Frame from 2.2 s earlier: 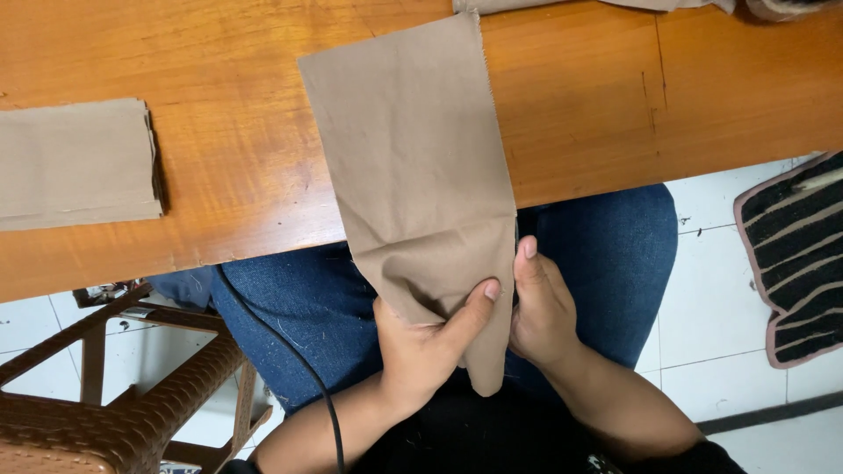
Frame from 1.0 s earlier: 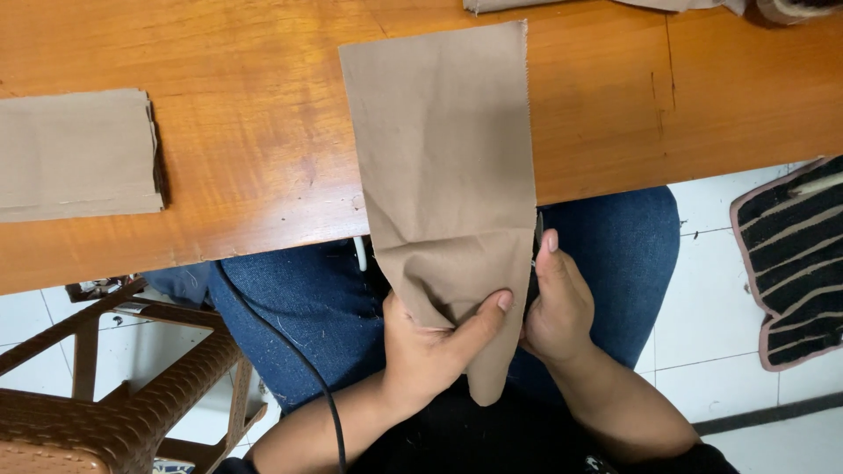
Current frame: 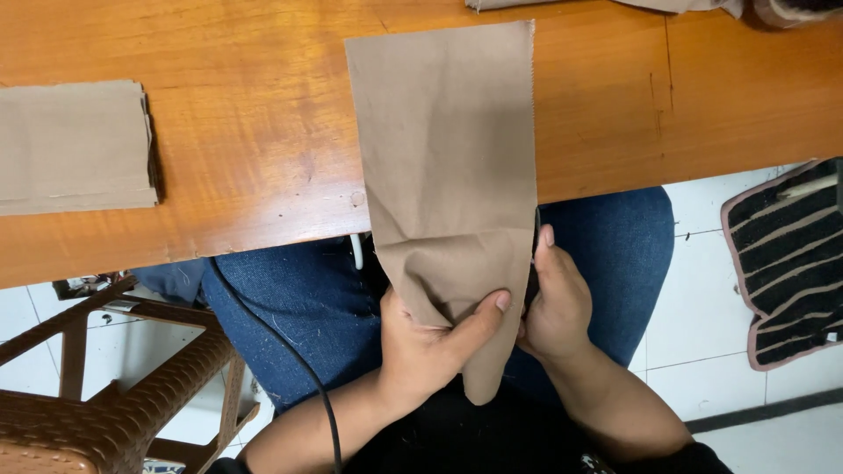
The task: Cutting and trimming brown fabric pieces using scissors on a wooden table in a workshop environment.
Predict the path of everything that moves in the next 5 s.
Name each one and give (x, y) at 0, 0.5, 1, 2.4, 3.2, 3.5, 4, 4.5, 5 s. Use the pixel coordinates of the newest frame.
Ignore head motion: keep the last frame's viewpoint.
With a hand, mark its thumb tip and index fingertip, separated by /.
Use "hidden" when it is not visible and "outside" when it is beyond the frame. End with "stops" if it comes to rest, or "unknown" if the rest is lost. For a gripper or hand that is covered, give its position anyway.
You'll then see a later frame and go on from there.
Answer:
brown fabric piece: (448, 198) (450, 198) (453, 203) (451, 201) outside (330, 70) (260, 36) (274, 71) (307, 82)
black thread snips: (535, 248) (536, 249) (540, 242) (619, 280) (688, 113) (617, 76) (510, 101) (490, 90) (493, 85)
left hand: (501, 296)/(486, 278) (504, 298)/(489, 279) (501, 298)/(487, 277) (432, 285)/(439, 227) (251, 19)/outside (372, 105)/(374, 68) (357, 75)/(319, 14) (398, 71)/(371, 36) (460, 115)/(390, 53)
right hand: (546, 230)/(512, 277) (550, 236)/(496, 237) (564, 230)/(515, 275) (541, 261)/(580, 292) (588, 83)/(641, 125) (491, 96)/(593, 107) (559, 6)/(484, 116) (499, 15)/(426, 128) (507, 4)/(402, 112)

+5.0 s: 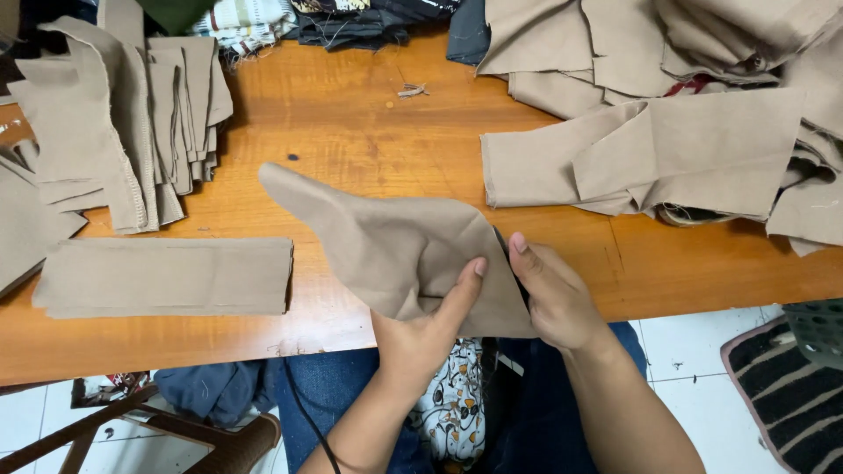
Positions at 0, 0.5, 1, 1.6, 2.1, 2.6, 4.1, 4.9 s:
brown fabric piece: (415, 257) (414, 256) (414, 257) (417, 262) (456, 284) (433, 289) (421, 271) (424, 275)
black thread snips: (514, 266) (512, 263) (514, 266) (510, 262) (551, 262) (532, 291) (513, 296) (506, 291)
left hand: (496, 278)/(458, 245) (497, 278)/(466, 246) (489, 280)/(456, 248) (494, 275)/(464, 244) (411, 315)/(419, 234) (398, 251)/(399, 218) (470, 278)/(423, 235) (484, 281)/(448, 248)
right hand: (519, 232)/(467, 276) (524, 233)/(479, 282) (517, 228)/(467, 271) (526, 242)/(475, 277) (503, 279)/(513, 254) (501, 316)/(500, 270) (512, 274)/(470, 278) (508, 263)/(471, 288)

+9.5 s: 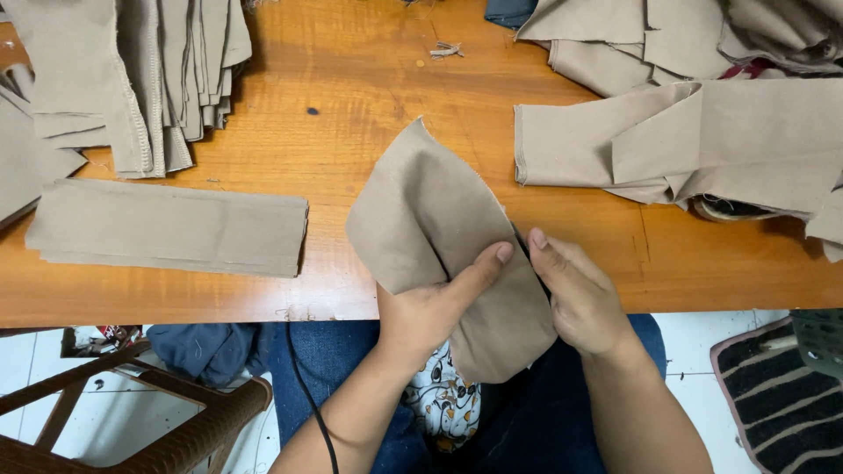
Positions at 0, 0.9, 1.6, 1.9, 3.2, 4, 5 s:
brown fabric piece: (450, 248) (450, 243) (446, 239) (450, 239) (461, 240) (461, 237) (469, 269)
black thread snips: (531, 263) (525, 251) (522, 249) (537, 268) (538, 253) (542, 252) (548, 259)
left hand: (522, 249)/(477, 216) (515, 251)/(473, 218) (503, 244)/(470, 211) (502, 241)/(466, 209) (516, 244)/(484, 215) (510, 243)/(477, 208) (417, 207)/(387, 214)
right hand: (537, 246)/(499, 262) (545, 246)/(505, 276) (532, 239)/(496, 266) (539, 237)/(508, 254) (550, 230)/(496, 265) (510, 263)/(499, 222) (501, 295)/(506, 253)

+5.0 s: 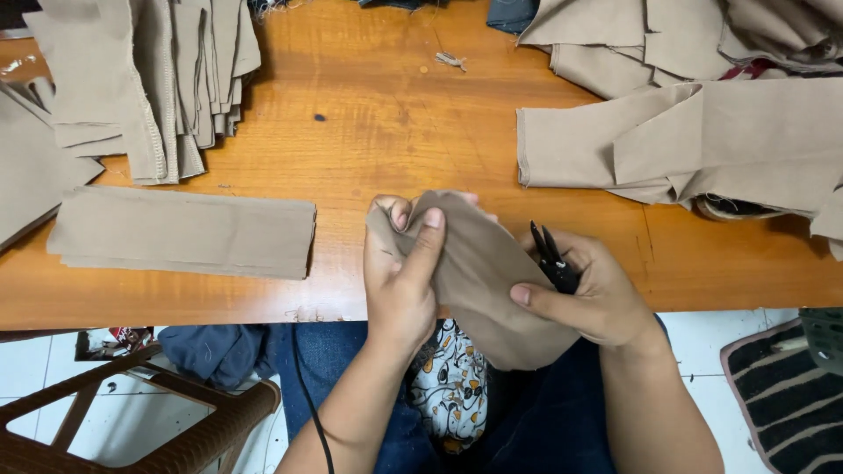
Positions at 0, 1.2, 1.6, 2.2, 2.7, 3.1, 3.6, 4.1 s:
brown fabric piece: (477, 274) hidden (474, 268) (471, 262) (461, 257) (460, 258) (464, 260) (469, 262)
black thread snips: (555, 263) (533, 263) (524, 258) (528, 262) (523, 258) (519, 255) (520, 253) (538, 268)
right hand: (508, 300)/(513, 258) (542, 262)/(518, 253) (531, 259)/(504, 272) (533, 248)/(554, 286) (530, 244)/(549, 286) (528, 244)/(544, 286) (530, 245)/(550, 287) (543, 265)/(522, 269)

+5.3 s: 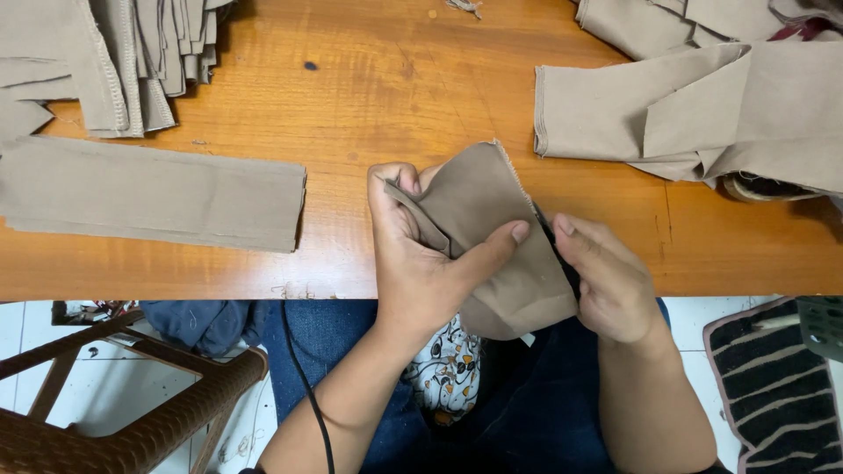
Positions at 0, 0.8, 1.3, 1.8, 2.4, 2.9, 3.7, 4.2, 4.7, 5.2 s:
brown fabric piece: (487, 237) (492, 237) (491, 236) (489, 236) (491, 239) (490, 243) (500, 248) (501, 247) (504, 248) (507, 254)
black thread snips: (556, 248) (555, 245) (552, 242) (547, 234) (552, 238) (552, 242) (556, 237) (552, 227) (550, 225) (559, 236)
left hand: (517, 227)/(421, 197) (522, 230)/(428, 199) (524, 228)/(428, 199) (523, 229)/(427, 199) (525, 231)/(431, 199) (522, 232)/(426, 207) (537, 247)/(443, 209) (538, 247)/(445, 208) (543, 248)/(448, 210) (543, 255)/(453, 213)
right hand: (566, 253)/(560, 229) (560, 251)/(561, 224) (557, 248)/(554, 217) (556, 214)/(565, 267) (557, 234)/(552, 232) (563, 212)/(545, 269) (566, 207)/(511, 218) (565, 201)/(500, 213) (565, 202)/(503, 220) (570, 209)/(536, 213)

